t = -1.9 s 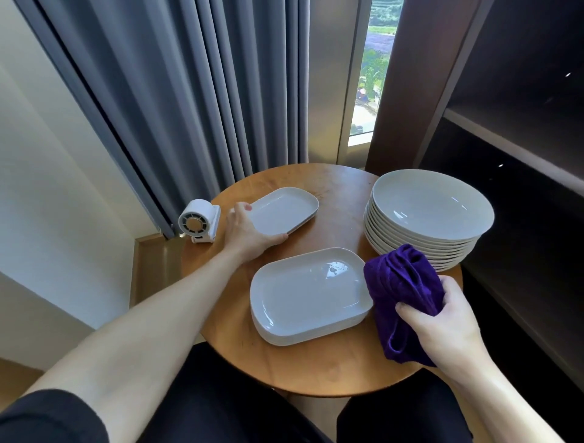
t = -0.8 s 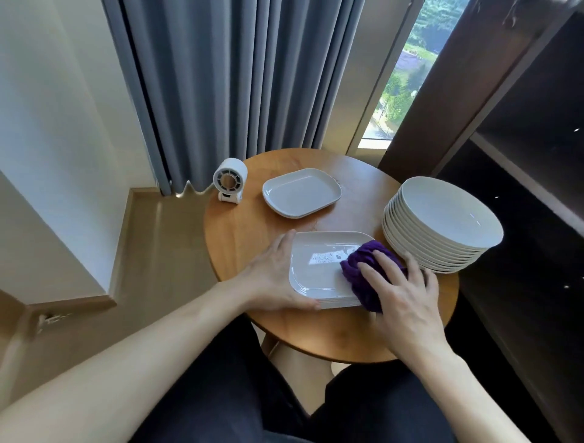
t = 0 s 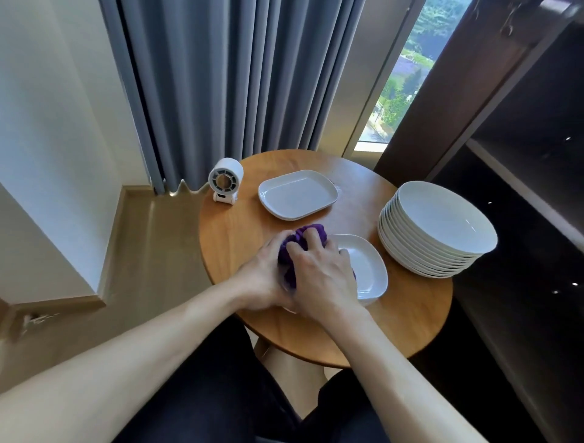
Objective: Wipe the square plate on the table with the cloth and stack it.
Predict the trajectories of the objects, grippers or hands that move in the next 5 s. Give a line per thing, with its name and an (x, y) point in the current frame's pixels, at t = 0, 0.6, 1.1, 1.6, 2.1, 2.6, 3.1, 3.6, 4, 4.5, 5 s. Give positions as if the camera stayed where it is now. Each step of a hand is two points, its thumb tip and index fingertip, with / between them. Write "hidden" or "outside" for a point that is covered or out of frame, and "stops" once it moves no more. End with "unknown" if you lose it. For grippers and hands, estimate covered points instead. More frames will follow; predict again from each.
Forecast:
purple cloth: (301, 245) (372, 268) (295, 263) (396, 287) (415, 273) (416, 278) (417, 279) (416, 279) (415, 279) (412, 279) (419, 280)
white rounded rectangular plate: (336, 269) (327, 266) (337, 268) (335, 268) (335, 268) (336, 267) (338, 265) (336, 264) (334, 260) (336, 248) (340, 260)
left hand: (311, 311)/(299, 232) (307, 308)/(296, 231) (307, 308)/(297, 233) (316, 313)/(315, 242) (314, 307)/(314, 297) (318, 303)/(313, 305) (314, 294)/(311, 297) (308, 290)/(304, 292) (308, 290)/(302, 225) (321, 254)/(292, 239) (295, 215)/(288, 273)
right hand: (293, 276)/(291, 243) (385, 295)/(368, 264) (299, 297)/(289, 257) (390, 298)/(398, 262) (411, 277)/(424, 248) (412, 283)/(423, 252) (412, 284)/(424, 252) (412, 285)/(423, 253) (410, 285)/(421, 252) (407, 286)/(418, 254) (409, 282)/(426, 251)

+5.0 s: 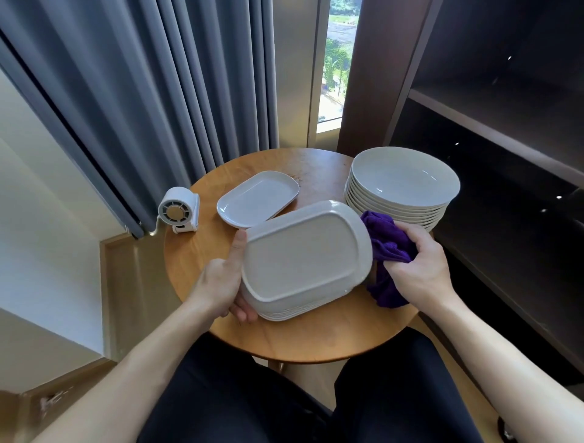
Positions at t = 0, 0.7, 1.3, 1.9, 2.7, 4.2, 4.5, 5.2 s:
purple cloth: (388, 250) (373, 250) (257, 249) (325, 258) (333, 227) (337, 256) (360, 266) (350, 266)
white rounded rectangular plate: (306, 256) (298, 262) (294, 250) (290, 258) (297, 260) (288, 258) (281, 245) (245, 224)
left hand: (241, 228)/(260, 284) (252, 268)/(258, 272) (241, 281)/(258, 277) (251, 277)/(250, 277) (256, 276)/(252, 280) (252, 264)/(250, 275) (243, 253)/(244, 251) (222, 254)/(226, 246)
right hand: (382, 254)/(385, 220) (371, 278)/(370, 236) (267, 294)/(257, 254) (332, 296)/(323, 261) (342, 235)/(339, 215) (354, 283)/(333, 240) (367, 284)/(353, 242) (356, 286)/(346, 243)

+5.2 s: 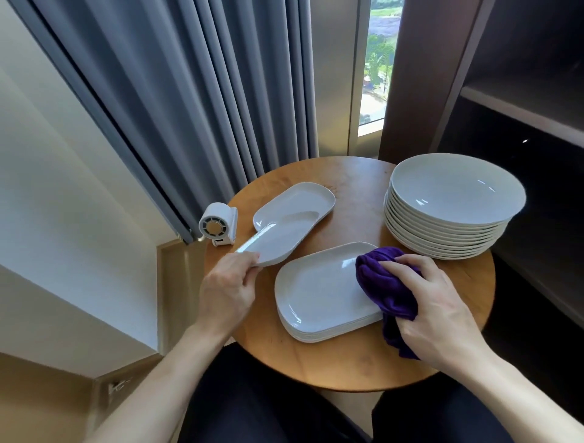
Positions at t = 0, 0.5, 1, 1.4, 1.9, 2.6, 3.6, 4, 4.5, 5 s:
purple cloth: (387, 289) (384, 287) (380, 284) (374, 284) (294, 303) (308, 272) (361, 293) (337, 300) (358, 337) (435, 309)
white rounded rectangular plate: (277, 239) (288, 216) (293, 210) stops
left hand: (254, 270)/(258, 263) (282, 238)/(279, 247) (299, 257)/(284, 234) (321, 340)/(299, 257) (309, 334)/(285, 268) (310, 339)/(293, 265) (310, 339)/(290, 298) (307, 344)/(293, 261) (310, 338)/(293, 261) (307, 320)/(296, 287)
right hand: (394, 311)/(382, 263) (392, 306)/(380, 260) (389, 310)/(377, 259) (394, 331)/(374, 279) (308, 336)/(284, 301) (314, 301)/(305, 266) (372, 319)/(360, 298) (357, 318)/(331, 278) (376, 367)/(343, 320) (448, 317)/(441, 272)

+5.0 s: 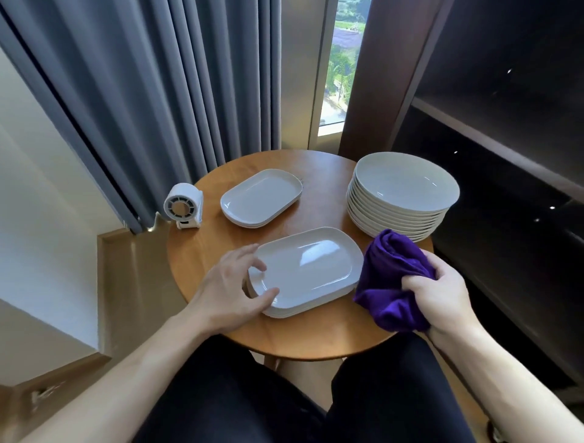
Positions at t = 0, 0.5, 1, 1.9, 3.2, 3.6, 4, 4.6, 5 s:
purple cloth: (393, 281) (392, 284) (393, 284) (386, 275) (316, 280) (242, 258) (311, 236) (265, 255) (328, 270)
white rounded rectangular plate: (306, 268) (307, 267) (314, 269) (295, 263) (295, 262) (295, 261) (295, 266) stops
left hand: (281, 295)/(270, 265) (297, 308)/(295, 279) (296, 307)/(293, 285) (252, 262)/(243, 247) (260, 268)/(251, 242) (235, 237)/(258, 252) (251, 272)/(250, 254) (251, 279)/(247, 255) (254, 271)/(253, 254)
right hand: (403, 287)/(399, 249) (401, 293)/(397, 255) (400, 294)/(396, 255) (388, 281)/(398, 234) (316, 311)/(307, 269) (240, 290)/(230, 265) (325, 254)/(309, 225) (273, 277)/(265, 250) (343, 312)/(325, 265)

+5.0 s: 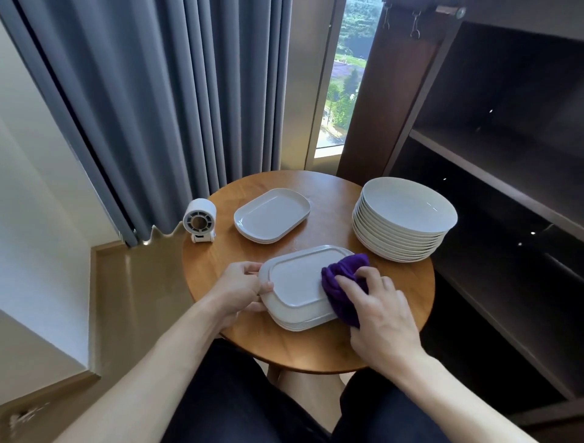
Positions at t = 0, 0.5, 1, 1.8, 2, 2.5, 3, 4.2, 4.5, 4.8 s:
purple cloth: (343, 285) (400, 298) (371, 301) (367, 295) (368, 295) (368, 294) (361, 297) (286, 290) (321, 297) (342, 280)
white rounded rectangular plate: (308, 282) (308, 280) (291, 280) (280, 202) (280, 213) (273, 211) stops
white rounded rectangular plate: (335, 285) (335, 285) (335, 285) (335, 285) (335, 285) (335, 285) (335, 285) (319, 281) stops
left hand: (272, 285)/(269, 269) (269, 294)/(274, 279) (252, 297)/(264, 285) (263, 230)/(268, 213) (253, 232)/(276, 216) (254, 258)/(263, 232) (306, 333)/(283, 259) (308, 324)/(282, 266) stops
right hand: (357, 325)/(340, 280) (398, 303)/(401, 265) (380, 325)/(365, 289) (369, 318)/(363, 281) (373, 315)/(363, 281) (372, 315)/(361, 281) (371, 326)/(355, 287) (299, 317)/(273, 290) (335, 310)/(313, 296) (323, 297)/(319, 287)

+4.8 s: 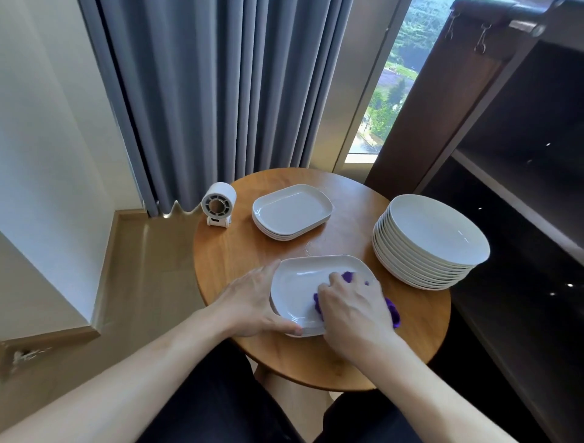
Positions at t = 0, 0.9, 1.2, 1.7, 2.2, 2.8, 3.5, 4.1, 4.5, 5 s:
purple cloth: (350, 294) (324, 308) (353, 339) (410, 327) (408, 329) (402, 326) (304, 293) (287, 262) (340, 264) (343, 311)
white rounded rectangular plate: (322, 292) (327, 291) (331, 292) (331, 292) (335, 297) (324, 278) (318, 283) (319, 277) (316, 283) (318, 285)
left hand: (303, 333)/(295, 267) (306, 329)/(283, 254) (306, 329)/(299, 255) (304, 328)/(311, 289) (312, 330)/(314, 290) (298, 263)/(294, 286) (290, 299)/(292, 278) (277, 293)/(287, 278) (284, 295)/(282, 278) (283, 294)/(281, 260)
right hand: (328, 308)/(324, 297) (336, 345)/(322, 310) (371, 385)/(344, 326) (415, 332)/(413, 291) (412, 333)/(409, 292) (403, 333)/(403, 293) (316, 340)/(302, 290) (278, 296)/(272, 260) (333, 243)/(334, 240) (334, 346)/(339, 293)

